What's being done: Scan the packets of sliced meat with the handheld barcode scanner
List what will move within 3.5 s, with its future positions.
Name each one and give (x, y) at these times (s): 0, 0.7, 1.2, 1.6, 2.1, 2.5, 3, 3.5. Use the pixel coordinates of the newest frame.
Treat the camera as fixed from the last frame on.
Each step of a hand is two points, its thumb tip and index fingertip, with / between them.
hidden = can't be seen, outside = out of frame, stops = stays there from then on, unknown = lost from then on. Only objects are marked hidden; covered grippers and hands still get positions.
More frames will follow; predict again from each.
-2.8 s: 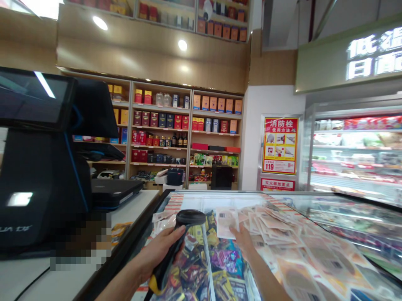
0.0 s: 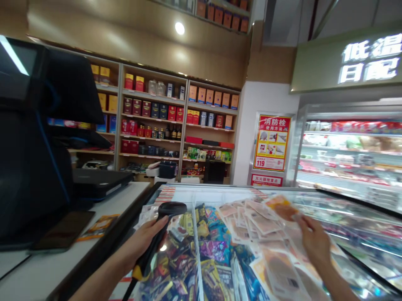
black and yellow barcode scanner: (160, 232) (152, 240) (151, 238) (158, 241) (149, 237) (112, 243) (121, 238) (143, 234)
sliced meat packet: (283, 208) (211, 236) (209, 223) (211, 218) (210, 219) (184, 223) (175, 219) (175, 225)
left hand: (169, 216)/(166, 234) (163, 226)/(162, 241) (159, 225)/(161, 239) (168, 226)/(167, 244) (160, 222)/(159, 237) (129, 226)/(124, 245) (129, 227)/(124, 247) (154, 224)/(146, 245)
right hand: (281, 216)/(279, 214) (216, 237)/(220, 222) (215, 212)/(212, 208) (217, 206)/(213, 201) (218, 206)/(214, 201) (193, 208)/(194, 205) (185, 208)/(187, 204) (224, 219)/(222, 214)

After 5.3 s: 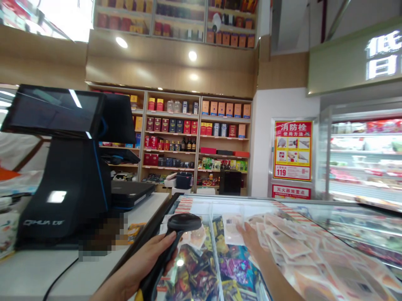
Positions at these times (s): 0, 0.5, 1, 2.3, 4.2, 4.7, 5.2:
black and yellow barcode scanner: (169, 246) (180, 247) (156, 245) (192, 245) (190, 244) (182, 242) (145, 247)
sliced meat packet: (234, 229) (236, 229) hidden (206, 238) hidden hidden hidden
sliced meat packet: hidden hidden hidden (287, 245) (234, 224) (231, 224) (204, 230)
left hand: (177, 231)/(177, 248) (189, 231)/(188, 247) (165, 231)/(161, 251) (200, 231)/(197, 253) (200, 230)/(197, 244) (192, 228)/(189, 245) (157, 232)/(153, 250)

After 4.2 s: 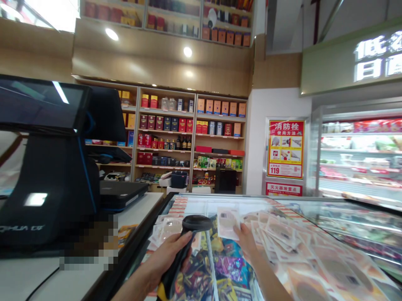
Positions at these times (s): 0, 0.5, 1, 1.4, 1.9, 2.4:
black and yellow barcode scanner: (183, 247) (174, 244) (134, 251) (127, 254) (168, 242) (185, 241)
sliced meat packet: (228, 224) (225, 224) (198, 230) (188, 232) (195, 235) (195, 235)
left hand: (193, 231)/(190, 246) (185, 230)/(182, 248) (148, 235)/(143, 254) (139, 236)/(135, 257) (179, 230)/(175, 249) (194, 230)/(189, 250)
right hand: (234, 226)/(233, 228) (232, 226)/(230, 227) (207, 231)/(203, 232) (197, 231)/(198, 231) (268, 219)/(269, 215) (301, 235)/(300, 238)

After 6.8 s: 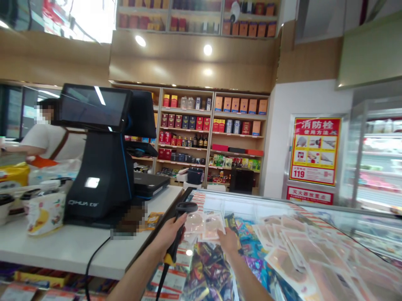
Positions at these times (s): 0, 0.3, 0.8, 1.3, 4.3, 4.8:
black and yellow barcode scanner: (178, 227) (177, 228) (224, 233) (248, 242) hidden (188, 228)
sliced meat packet: hidden hidden hidden (328, 284) (204, 223) (208, 222)
left hand: (187, 214)/(185, 226) (185, 213)/(184, 225) (233, 220)/(230, 235) (259, 229)/(253, 244) unknown
right hand: (219, 229)/(218, 232) (214, 229)/(215, 230) (284, 239)/(281, 228) (325, 287)/(331, 266) (192, 243)/(206, 219) (218, 243)/(225, 216)

